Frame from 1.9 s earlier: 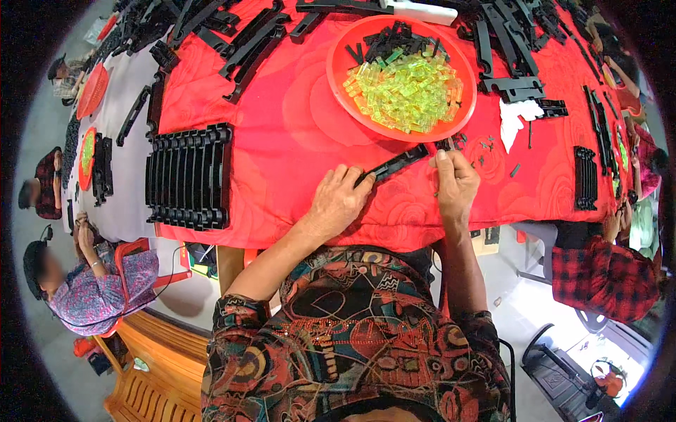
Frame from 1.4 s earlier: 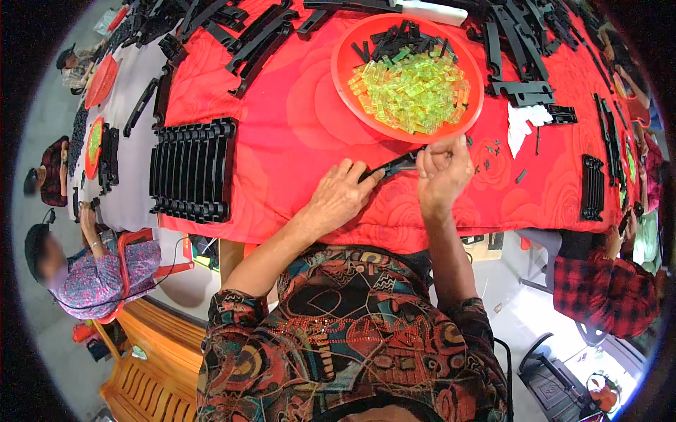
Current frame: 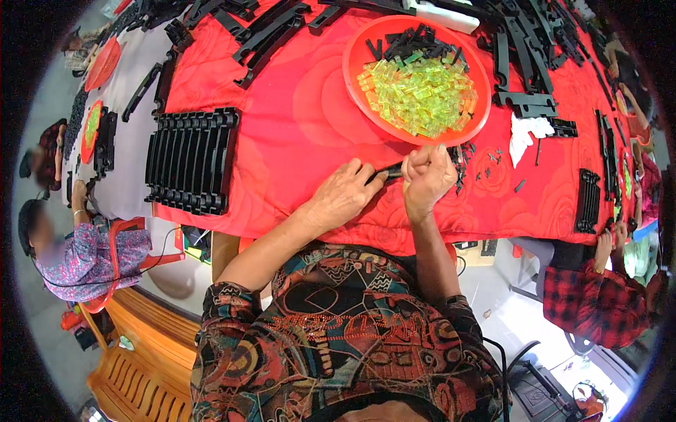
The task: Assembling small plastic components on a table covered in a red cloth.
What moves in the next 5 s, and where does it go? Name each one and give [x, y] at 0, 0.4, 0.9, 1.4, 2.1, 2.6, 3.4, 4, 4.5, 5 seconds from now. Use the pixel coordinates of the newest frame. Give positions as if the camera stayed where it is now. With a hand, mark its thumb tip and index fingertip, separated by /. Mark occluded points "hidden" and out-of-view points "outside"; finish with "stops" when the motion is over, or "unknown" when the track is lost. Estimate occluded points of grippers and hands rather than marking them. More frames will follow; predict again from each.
right hand: [444, 147]/[421, 164] [456, 153]/[434, 173] [454, 146]/[431, 164] [462, 151]/[438, 168] [465, 153]/[439, 168] [464, 147]/[441, 162] [465, 152]/[438, 169] [429, 154]/[408, 170] [425, 156]/[407, 173] [466, 147]/[443, 164]

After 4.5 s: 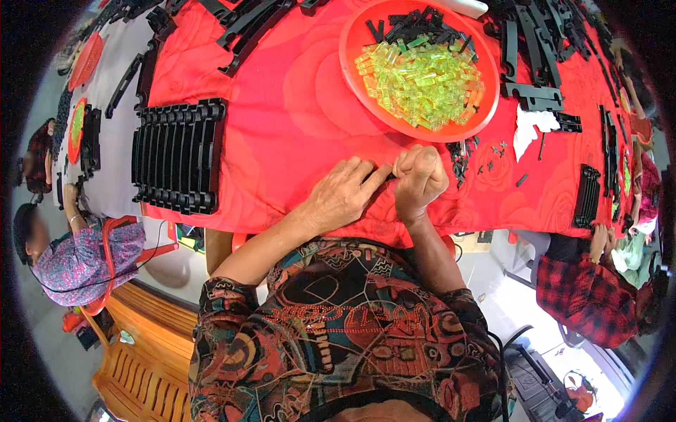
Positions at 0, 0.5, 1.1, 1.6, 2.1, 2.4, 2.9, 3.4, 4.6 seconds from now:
left hand: [369, 191]/[385, 167] [368, 181]/[384, 160] [371, 183]/[381, 157] [366, 185]/[371, 172] [368, 184]/[374, 169] [370, 184]/[379, 166] [367, 195]/[381, 180] [367, 196]/[379, 182] [365, 192]/[367, 184]
right hand: [428, 150]/[407, 167] [472, 142]/[446, 159] [479, 142]/[453, 154] [468, 138]/[445, 150] [466, 137]/[445, 150] [466, 139]/[440, 151] [464, 154]/[445, 174] [453, 152]/[437, 174] [477, 154]/[459, 177]

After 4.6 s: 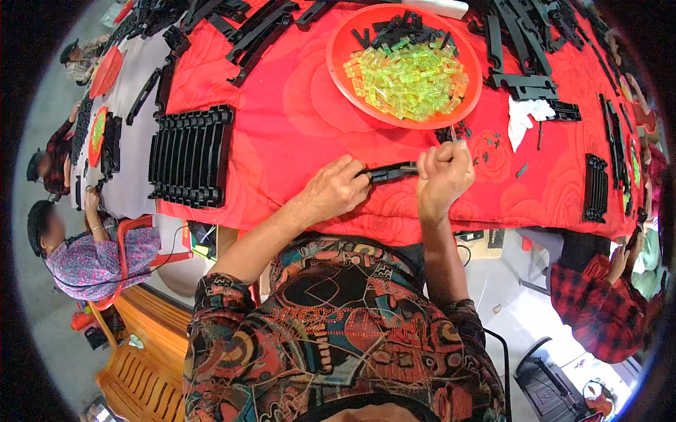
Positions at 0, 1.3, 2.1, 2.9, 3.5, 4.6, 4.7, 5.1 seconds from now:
long black plastic housing: [384, 173] [375, 174] [341, 188] [214, 151] [228, 148] stops
long black plastic housing: [259, 49] [259, 49] [259, 49] [259, 49] [259, 49] [254, 59] [260, 74] [361, 153]
thin metal hand tool: [445, 154] hidden [391, 199] [385, 193] hidden [369, 203] [368, 205] [341, 242]
left hand: [361, 189]/[363, 181] [365, 191]/[363, 184] [345, 198]/[338, 194] [239, 166]/[230, 166] [241, 154]/[222, 145] [236, 98]/[226, 85] [239, 120]/[226, 105] [324, 165]/[325, 146]
right hand: [463, 140]/[448, 165] [419, 153]/[410, 175] [422, 185]/[412, 198] [394, 163]/[388, 181] [385, 172]/[383, 182] [352, 183]/[361, 190] [352, 185]/[361, 193] [322, 230]/[335, 233]

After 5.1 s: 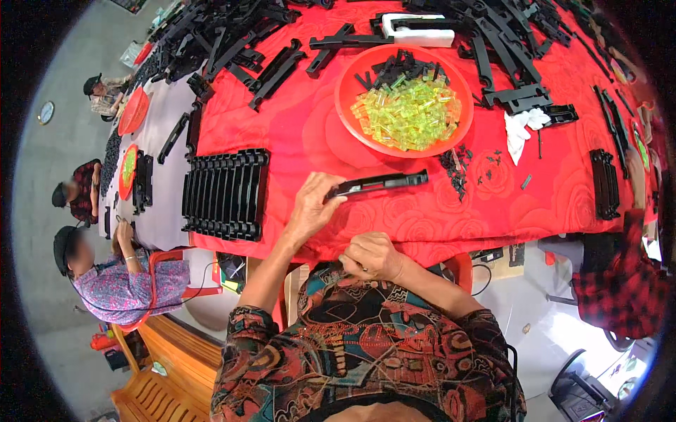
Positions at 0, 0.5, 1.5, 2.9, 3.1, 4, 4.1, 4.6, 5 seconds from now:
long black plastic housing: [373, 185] [371, 180] [371, 182] [371, 182] [371, 182] [371, 182] [371, 183] [376, 206] [378, 204]
thin metal hand tool: [360, 266] [362, 257] [351, 261] [359, 259] [363, 257] [419, 213] [430, 205] [422, 214] [409, 214]
small yellow-green level vial: hidden hidden hidden hidden hidden [378, 205] [393, 191] [388, 203] [379, 206]
left hand: [343, 198]/[342, 181] [343, 198]/[341, 182] [375, 99]/[372, 96] [383, 81]/[379, 76] [340, 174]/[339, 165] [369, 209]/[365, 192] [357, 196]/[353, 174] [359, 218]/[356, 196] [357, 218]/[356, 200]
right hand: [343, 256]/[355, 257] [346, 247]/[358, 249] [338, 248]/[350, 248] [343, 244]/[356, 245] [347, 242]/[357, 244] [394, 204]/[393, 199] [406, 192]/[406, 187] [402, 203]/[404, 199] [393, 205]/[394, 201]

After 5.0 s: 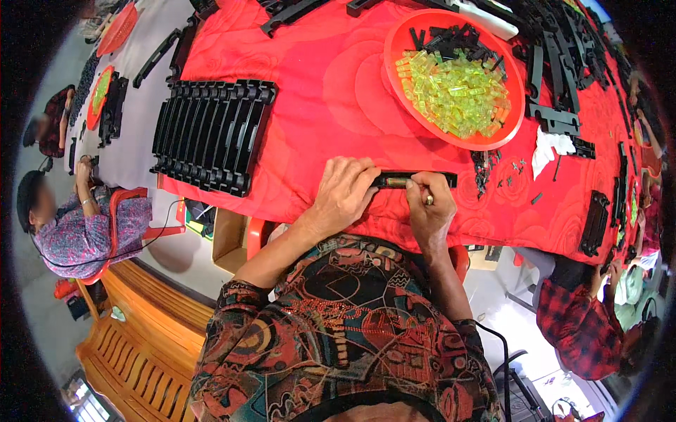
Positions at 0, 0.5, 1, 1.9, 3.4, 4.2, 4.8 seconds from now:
thin metal hand tool: [429, 199] [424, 200] [408, 201] hidden [425, 181] [407, 182] [406, 180]
left hand: [369, 188]/[376, 170] [375, 190]/[385, 177] [379, 191]/[385, 178] [381, 189]/[388, 180] [383, 195]/[388, 185] stops
right hand: [412, 184]/[417, 181] [411, 183]/[413, 179] [402, 190]/[406, 183] [456, 204]/[452, 186] [430, 170]/[416, 160] [419, 169]/[405, 165] [417, 171]/[402, 169]

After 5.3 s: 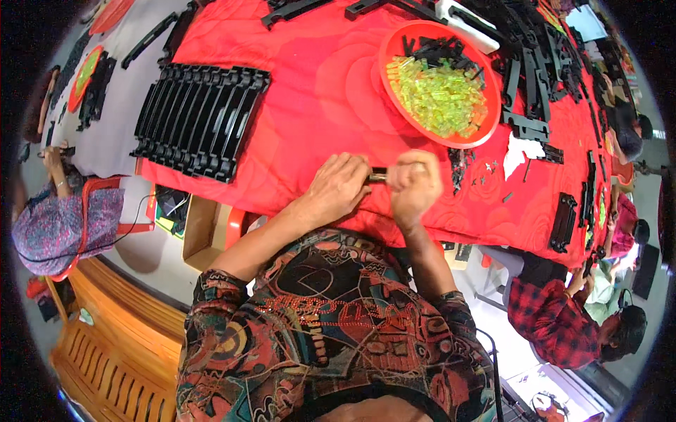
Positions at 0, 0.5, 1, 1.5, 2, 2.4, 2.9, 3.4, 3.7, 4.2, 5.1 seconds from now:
long black plastic housing: [378, 175] [374, 174] [371, 177] [371, 175] [382, 178] [384, 196] [387, 211] [387, 217] [385, 218] [384, 178] [385, 180]
thin metal hand tool: [410, 175] [411, 176] [394, 174] [419, 186] [446, 202] hidden hidden hidden hidden [447, 216] [411, 186]
small yellow-green level vial: [378, 176] [377, 176] [373, 177] [376, 184] [379, 192] [382, 199] [388, 215] [387, 199] [387, 191] [386, 181] [388, 182]
left hand: [366, 187]/[366, 172] [354, 186]/[353, 167] [361, 188]/[358, 167] [369, 187]/[367, 167] [358, 186]/[365, 179] [349, 206]/[365, 199] [357, 237]/[369, 217] [354, 241]/[361, 225] [351, 245]/[357, 229] [363, 185]/[372, 181] [363, 188]/[372, 184]
right hand: [417, 165]/[405, 159] [419, 167]/[409, 159] [404, 166]/[392, 160] [390, 175]/[377, 171] [481, 195]/[474, 189] [408, 194]/[411, 176] [401, 220]/[395, 191] [400, 227]/[399, 185] [403, 226]/[401, 185] [479, 204]/[478, 189] [424, 170]/[404, 173]

